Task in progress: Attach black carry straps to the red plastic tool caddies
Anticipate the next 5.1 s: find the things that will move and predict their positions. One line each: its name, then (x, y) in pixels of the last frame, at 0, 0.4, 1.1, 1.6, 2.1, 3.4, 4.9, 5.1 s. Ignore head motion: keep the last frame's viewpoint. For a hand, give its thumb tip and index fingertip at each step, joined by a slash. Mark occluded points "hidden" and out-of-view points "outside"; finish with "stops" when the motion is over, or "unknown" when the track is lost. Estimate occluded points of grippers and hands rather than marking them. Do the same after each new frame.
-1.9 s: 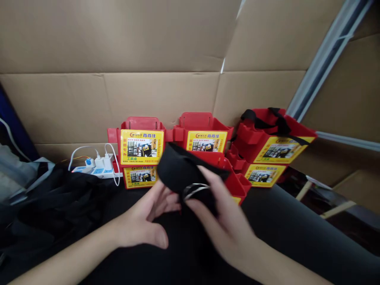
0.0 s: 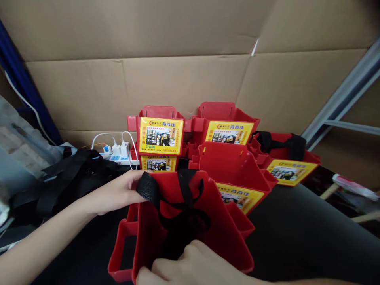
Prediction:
red plastic tool caddy: (185, 230) (182, 225) (177, 220) (188, 217) stops
black carry strap with metal rings: (169, 202) (153, 185) (136, 175) (157, 193) (187, 182) (183, 169) (197, 168) (196, 168)
left hand: (157, 195)/(167, 181) (145, 143)/(149, 141) (118, 156)/(122, 141) (117, 183)/(139, 158) (189, 171)/(199, 162) (185, 163)/(184, 164) (192, 152)/(199, 143) (193, 153)/(201, 144)
right hand: outside/(153, 277) (180, 208)/(179, 202) (186, 226)/(176, 214) (174, 211)/(170, 223) (188, 172)/(183, 167) (187, 169)/(177, 141) (212, 146)/(202, 143) (213, 147)/(203, 148)

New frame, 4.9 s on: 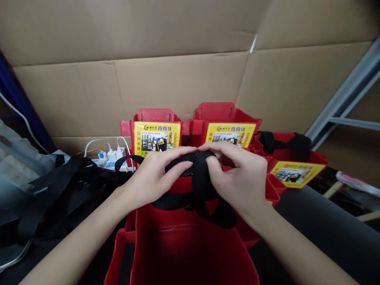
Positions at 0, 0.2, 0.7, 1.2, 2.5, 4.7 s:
red plastic tool caddy: (185, 244) (185, 244) (185, 244) (185, 244) (185, 244) (184, 229)
black carry strap with metal rings: (197, 178) (196, 178) (192, 180) (194, 169) (226, 167) (218, 183)
left hand: (190, 162)/(198, 150) (191, 163)/(201, 151) (192, 175)/(197, 168) (180, 166)/(185, 160) (195, 176)/(201, 175) (164, 175)/(161, 181)
right hand: (213, 153)/(201, 150) (213, 154)/(203, 155) (208, 169)/(191, 171) (213, 147)/(203, 144) (254, 116)/(230, 145) (202, 191)/(196, 190)

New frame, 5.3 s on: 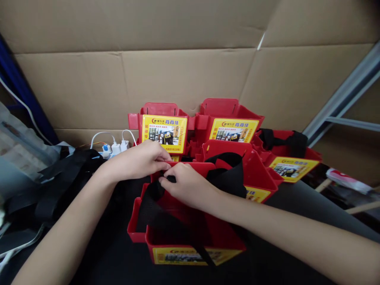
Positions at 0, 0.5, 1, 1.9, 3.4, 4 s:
red plastic tool caddy: (189, 220) (199, 218) (168, 219) (170, 222) (167, 225) (163, 223)
black carry strap with metal rings: (172, 202) (188, 188) (206, 172) (217, 203) (211, 193) (222, 165)
left hand: (168, 166)/(168, 175) (173, 164)/(174, 169) (165, 164)/(163, 170) (167, 168)/(167, 172) (180, 173)/(183, 179) (176, 173)/(178, 178)

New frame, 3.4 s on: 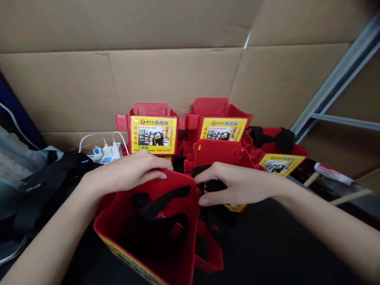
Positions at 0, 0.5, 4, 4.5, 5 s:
red plastic tool caddy: (153, 230) (149, 228) (142, 193) (154, 182) (146, 197)
black carry strap with metal rings: (199, 194) (212, 164) hidden hidden hidden
black carry strap with metal rings: (274, 139) (274, 139) (274, 139) (274, 139) (211, 208)
left hand: (167, 175)/(171, 181) (164, 175)/(166, 179) (130, 210)/(134, 210) (148, 197)/(151, 190) unknown
right hand: (203, 192)/(191, 193) (231, 141)/(229, 143) unknown

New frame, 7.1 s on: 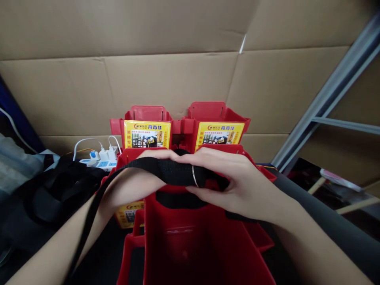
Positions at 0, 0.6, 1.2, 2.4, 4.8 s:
black carry strap with metal rings: (178, 174) (182, 175) (181, 176) (195, 174) (214, 123)
left hand: (179, 163)/(182, 157) (171, 179)/(169, 166) (186, 181)/(185, 169) (164, 165)/(174, 161) (120, 124)/(114, 125)
right hand: (193, 185)/(175, 159) (188, 186)/(189, 165) (181, 190)/(183, 181) (221, 171)/(227, 182) (326, 108)/(286, 134)

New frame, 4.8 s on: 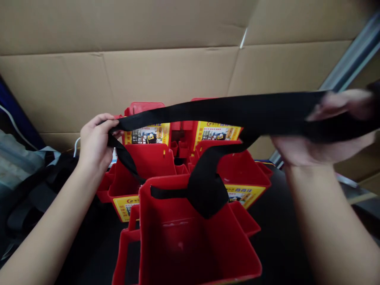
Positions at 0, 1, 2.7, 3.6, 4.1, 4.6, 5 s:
red plastic tool caddy: (190, 236) (179, 239) (196, 243) (191, 242) (191, 238) stops
black carry strap with metal rings: (214, 119) (229, 216) (260, 188) (223, 188) (242, 161) (248, 160) (203, 170)
left hand: (120, 120)/(114, 120) (159, 185)/(153, 191) (167, 181)/(149, 190) (170, 184)/(174, 183) (169, 186)/(174, 184) (169, 185)/(172, 184) (169, 186)/(172, 186)
right hand: (324, 103)/(283, 129) (294, 183)/(298, 212) (226, 182)/(232, 201) (238, 168)/(218, 148) (250, 148)/(236, 139) (241, 138)/(236, 145) (201, 173)/(221, 183)

